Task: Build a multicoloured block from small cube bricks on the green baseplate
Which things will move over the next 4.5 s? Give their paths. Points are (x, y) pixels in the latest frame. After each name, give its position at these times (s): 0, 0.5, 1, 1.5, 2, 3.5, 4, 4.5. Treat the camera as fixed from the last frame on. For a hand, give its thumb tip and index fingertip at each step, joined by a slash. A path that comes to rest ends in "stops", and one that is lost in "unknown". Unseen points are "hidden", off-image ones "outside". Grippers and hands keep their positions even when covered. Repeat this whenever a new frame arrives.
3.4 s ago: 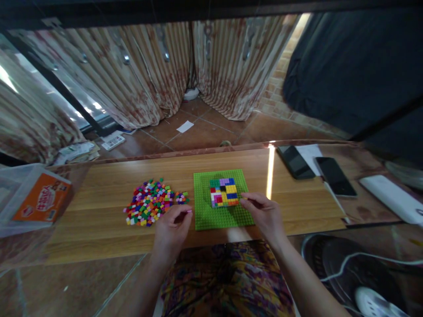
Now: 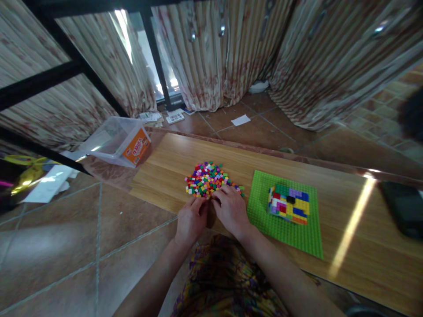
small yellow brick: hidden hidden (230, 200) (310, 211) (305, 205) hidden hidden hidden
left hand: (206, 205)/(208, 202) (200, 204)/(203, 197) (203, 203)/(204, 198) (286, 234)/(290, 214) (303, 232)/(304, 211) (220, 210)/(222, 205) (198, 198)/(200, 196) (200, 199)/(199, 199)
right hand: (214, 199)/(212, 200) (217, 196)/(215, 196) (233, 203)/(228, 204) (315, 213)/(308, 211) (309, 208)/(303, 206) (326, 214)/(324, 212) (316, 219)/(316, 217) (316, 219)/(313, 217)

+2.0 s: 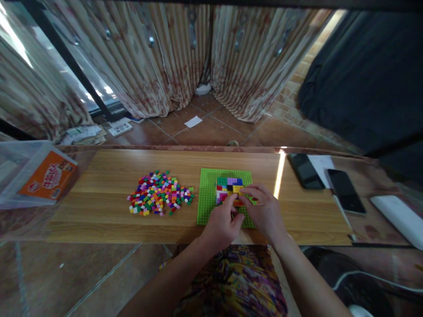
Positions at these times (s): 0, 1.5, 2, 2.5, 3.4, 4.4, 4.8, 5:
left hand: (242, 216)/(241, 197) (169, 222)/(171, 216) (145, 217)/(149, 214) (148, 218)/(149, 218) (236, 207)/(236, 199) (236, 210)/(238, 194) (236, 211)/(236, 195) (235, 212)/(234, 195)
right hand: (242, 193)/(239, 193) (254, 194)/(254, 193) (249, 200)/(250, 198) (248, 201)/(248, 199) (240, 210)/(234, 209) (241, 191)/(243, 184) (238, 190)/(240, 184) (237, 191)/(239, 183)

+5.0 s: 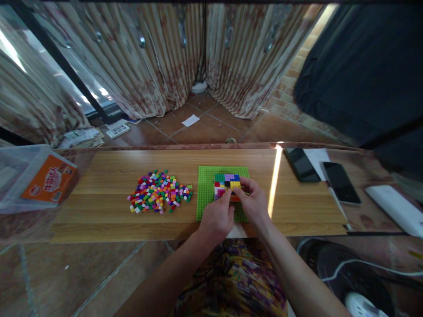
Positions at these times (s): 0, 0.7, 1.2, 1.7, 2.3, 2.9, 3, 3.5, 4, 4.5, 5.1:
small yellow brick: hidden hidden hidden hidden hidden (171, 201) (180, 203) (202, 215) (249, 196) (243, 193) (237, 193)
left hand: (232, 207)/(231, 191) (165, 216)/(169, 210) (151, 203)/(151, 201) (147, 207)/(149, 202) (147, 204)/(149, 205) (169, 205)/(168, 202) (178, 208)/(176, 203) (199, 221)/(197, 216) (167, 203)/(170, 205) (170, 198)/(171, 194) (221, 206)/(226, 198)
right hand: (233, 187)/(236, 179) (243, 189)/(245, 185) (242, 193)/(245, 189) (242, 194)/(243, 190) (241, 195)/(243, 192) (225, 200)/(226, 195) (213, 206)/(211, 199) (200, 216)/(199, 219) (250, 197)/(248, 194) (244, 194)/(242, 193) (238, 194)/(237, 191)

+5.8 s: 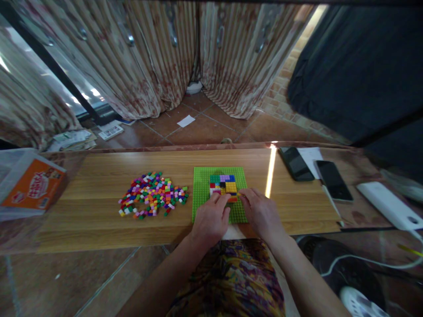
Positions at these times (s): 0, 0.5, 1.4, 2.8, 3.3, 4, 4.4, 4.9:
left hand: (228, 208)/(231, 196) (229, 210)/(232, 197) (232, 210)/(232, 195) (181, 220)/(184, 205) (157, 215)/(154, 212) (154, 211)/(157, 203) (159, 207)/(161, 206) (198, 203)/(201, 203)
right hand: (242, 195)/(237, 196) (236, 195)/(232, 189) (235, 191)/(234, 191) (239, 189)/(236, 191) (237, 194)/(236, 191) (242, 195)/(243, 193) (245, 195)/(245, 193) (244, 199)/(241, 196)

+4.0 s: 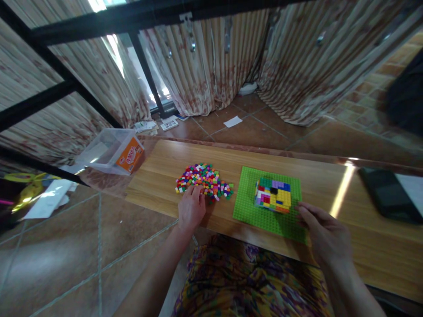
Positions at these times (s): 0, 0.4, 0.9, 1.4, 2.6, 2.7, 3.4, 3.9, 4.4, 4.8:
small yellow brick: hidden hidden (250, 198) (289, 203) (281, 199) (280, 199) hidden hidden hidden hidden
left hand: (202, 195)/(205, 189) (206, 193)/(207, 193) (248, 200)/(251, 201) (286, 205)/(290, 205) (281, 221)/(282, 200) (281, 221)/(282, 201) (282, 222)/(281, 202) (201, 200)/(203, 195) (173, 198)/(176, 193) (179, 194)/(177, 189)
right hand: (299, 208)/(298, 205) (302, 209)/(300, 207) (305, 211)/(300, 207) (293, 208)/(287, 203) (292, 200)/(290, 197) (290, 199)/(290, 195) (285, 198)/(286, 192) (301, 205)/(302, 202) (301, 210)/(301, 208) (297, 213)/(297, 210)

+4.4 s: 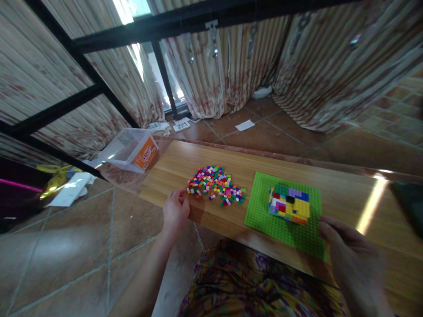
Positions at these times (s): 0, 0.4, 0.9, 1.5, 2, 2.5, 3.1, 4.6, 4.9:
small yellow brick: hidden hidden hidden (237, 229) (229, 208) hidden hidden hidden hidden
left hand: (184, 198)/(187, 192) (190, 194)/(188, 189) (195, 194)/(197, 193) (238, 235)/(236, 224) (231, 211)/(232, 208) (288, 211)/(292, 212) (296, 209)/(297, 212) (235, 203)/(237, 194) (225, 202)/(224, 190)
right hand: (321, 222)/(320, 219) (316, 225)/(316, 221) (317, 224)/(314, 220) (239, 228)/(236, 235) (239, 203)/(234, 201) (305, 230)/(298, 226) (320, 224)/(313, 220) (302, 219)/(301, 212) (246, 203)/(240, 194)

